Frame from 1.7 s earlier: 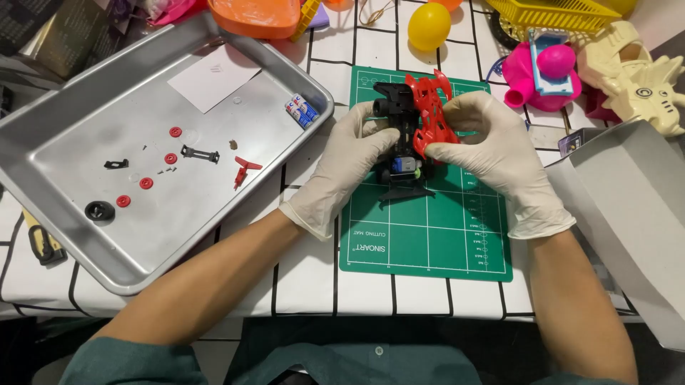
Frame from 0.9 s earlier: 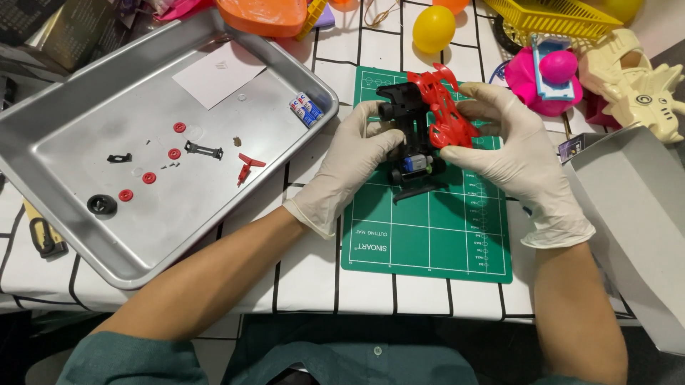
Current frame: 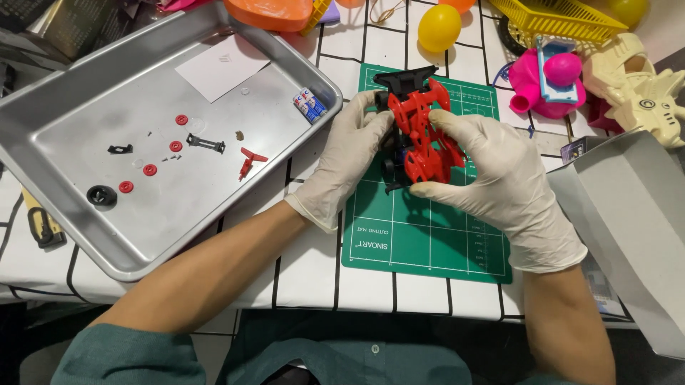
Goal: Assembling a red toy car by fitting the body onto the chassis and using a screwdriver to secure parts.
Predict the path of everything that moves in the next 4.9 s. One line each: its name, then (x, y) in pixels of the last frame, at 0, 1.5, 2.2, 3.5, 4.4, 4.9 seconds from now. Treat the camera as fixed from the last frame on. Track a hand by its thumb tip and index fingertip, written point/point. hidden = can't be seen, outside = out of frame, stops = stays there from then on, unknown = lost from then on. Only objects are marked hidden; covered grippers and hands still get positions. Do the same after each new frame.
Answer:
red toy car body: (422, 134) (422, 126) (420, 124) (418, 122) (410, 120) (410, 121)
black toy car chassis: (396, 144) (397, 147) (398, 146) (396, 149) (401, 158) (399, 158)
left hand: (393, 112)/(397, 98) (408, 124)/(406, 94) (407, 122)/(405, 98) (410, 121)/(408, 96) (399, 118)/(400, 105) (397, 119)/(406, 106)
right hand: (413, 188)/(437, 112) (406, 178)/(433, 104) (405, 179)/(432, 106) (401, 174)/(430, 108) (418, 181)/(424, 114) (423, 174)/(422, 123)

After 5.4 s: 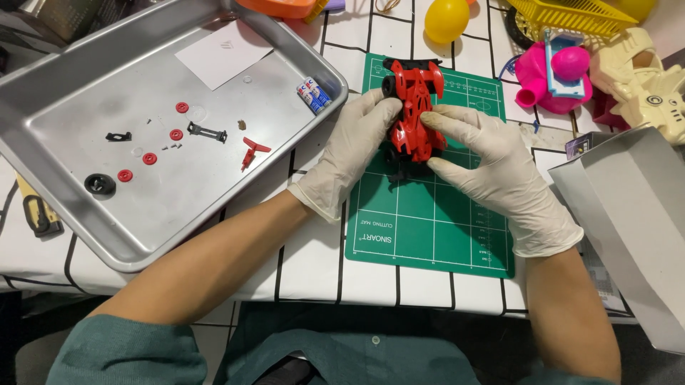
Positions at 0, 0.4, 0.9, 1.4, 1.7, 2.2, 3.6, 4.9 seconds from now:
left hand: (397, 104)/(408, 107) (421, 125)/(412, 97) (418, 114)/(417, 104) (416, 116)/(420, 111) (427, 114)/(419, 106) (433, 127)/(429, 106) (434, 135)/(423, 112) (434, 134)/(424, 110)

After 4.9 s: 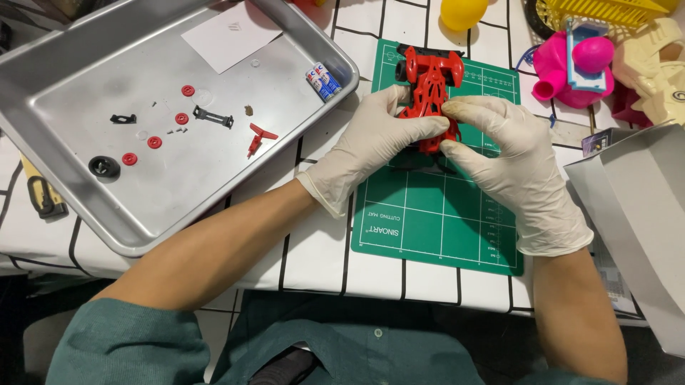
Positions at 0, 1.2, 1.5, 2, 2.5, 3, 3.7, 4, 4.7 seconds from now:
red toy car body: (430, 98) (420, 90) (421, 88) (421, 58) (397, 62) stops
black toy car chassis: (420, 137) (420, 104) (422, 102) (423, 80) (399, 79) stops
small black plastic clip: (123, 119) (113, 124) (111, 125) (495, 100) (452, 109) (451, 108) (453, 112) (448, 110) (443, 104)
left hand: (448, 125)/(438, 99) (436, 109)/(423, 91) (442, 108)/(427, 95) (451, 84)/(425, 57) (444, 74)/(394, 50) (450, 75)/(395, 50) (442, 84)/(415, 57) (440, 85)/(408, 53) (458, 86)/(410, 49)
right hand: (440, 142)/(448, 108) (170, 125)/(150, 130) (124, 115)/(144, 126) (487, 102)/(510, 84) (438, 104)/(456, 101) (444, 103)/(463, 92) (442, 108)/(467, 105) (450, 105)/(462, 103) (438, 108)/(445, 98)

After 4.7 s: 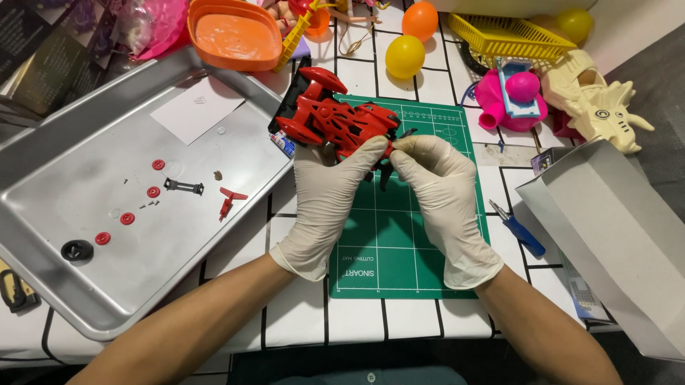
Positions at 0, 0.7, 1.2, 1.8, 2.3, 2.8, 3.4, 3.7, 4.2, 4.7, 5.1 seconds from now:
red toy car body: (341, 121) (344, 123) (343, 123) (340, 119) (339, 119) (341, 119) (339, 119) (339, 119) (340, 113) (372, 127) (380, 138)
black toy car chassis: (345, 134) (347, 135) (346, 136) (344, 133) (343, 133) (344, 133) (342, 133) (342, 133) (349, 129) (378, 150) (381, 157)
small black plastic clip: (391, 150) (393, 147) (393, 147) (394, 153) (395, 153) (394, 152) (392, 153) (393, 153) (432, 141) hidden hidden
left hand: (395, 137)/(352, 108) (396, 137)/(352, 114) (396, 137)/(348, 112) (379, 125)/(335, 104) (384, 126)/(338, 103) (382, 128)/(336, 100) (375, 118)/(348, 106) (382, 127)/(344, 105) (370, 111)/(343, 98) (390, 136)/(381, 124) (396, 143)/(383, 132)
right hand: (387, 154)/(392, 144) (393, 147)/(400, 140) (391, 149)/(399, 143) (380, 164)/(400, 135) (383, 165)/(401, 137) (382, 164)/(399, 136) (383, 163)/(400, 135) (383, 164)/(400, 135) (442, 134)/(434, 131) (434, 125)/(431, 106) (405, 140)/(418, 109)

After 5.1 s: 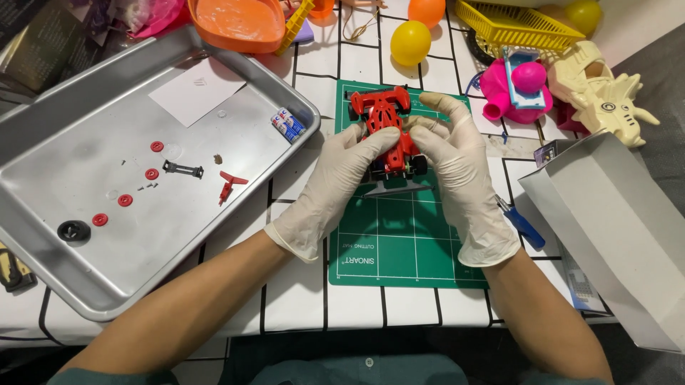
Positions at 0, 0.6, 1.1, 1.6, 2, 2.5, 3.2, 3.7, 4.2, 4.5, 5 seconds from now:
red toy car body: (386, 124) (399, 128) (399, 129) (401, 127) (398, 129) (393, 132) (378, 113) (373, 104) (374, 111) stops
black toy car chassis: (387, 144) (400, 144) (400, 145) (402, 141) (399, 142) (394, 146) (381, 129) (376, 121) (377, 127) stops
left hand: (404, 129)/(389, 119) (423, 148)/(404, 127) (423, 146)/(405, 125) (419, 149)/(397, 117) (415, 156)/(393, 120) (400, 164)/(389, 148) (389, 137)/(361, 110) (386, 126)/(347, 101) (389, 132)/(351, 108) (393, 134)/(358, 110) (393, 132)/(363, 111)
right hand: (412, 127)/(426, 96) (408, 130)/(427, 94) (409, 130)/(430, 94) (416, 124)/(436, 93) (414, 130)/(435, 97) (405, 134)/(424, 101) (404, 138)/(422, 147) (387, 151)/(403, 147) (389, 155)/(402, 153) (391, 156)/(400, 157) (400, 160)/(405, 159)

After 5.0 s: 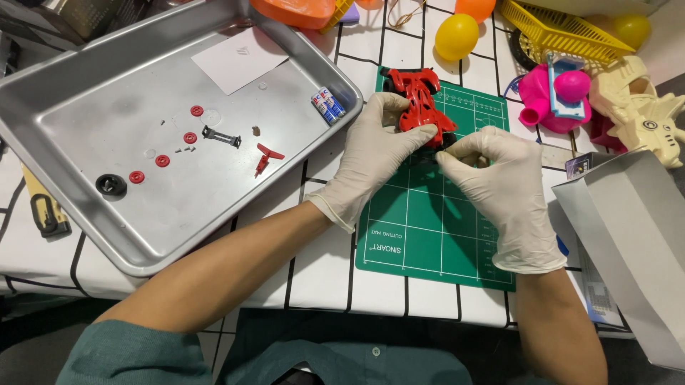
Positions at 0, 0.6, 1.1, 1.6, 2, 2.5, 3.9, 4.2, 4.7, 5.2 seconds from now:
red toy car body: (423, 105) (421, 113) (425, 122) (426, 139) (424, 118) (418, 101) (436, 112) (439, 112) (440, 113) (443, 117)
black toy car chassis: (421, 121) (421, 129) (425, 143) (389, 103) (422, 133) (426, 176) (423, 149) stops
small black plastic clip: (438, 153) (411, 213) stops
long black plastic brace: (222, 137) (222, 137) (222, 137) (222, 137) (221, 131) (307, 83) (433, 138) (437, 138) (429, 137) (426, 135)
left hand: (437, 126)/(406, 100) (432, 128)/(405, 107) (427, 155)/(417, 130) (398, 131)/(393, 137) (388, 121)/(388, 123) (406, 140)/(411, 132) (424, 116)/(419, 113) (426, 117)/(422, 113) (424, 117)/(420, 115) (423, 112)/(420, 111)
right hand: (440, 155)/(446, 154) (432, 197)/(440, 193) (449, 155)/(443, 132) (384, 131)/(388, 115) (241, 148)/(227, 129) (323, 99)/(320, 86) (432, 143)/(439, 126) (436, 132)/(442, 118) (430, 132)/(437, 119) (428, 137)/(432, 126)

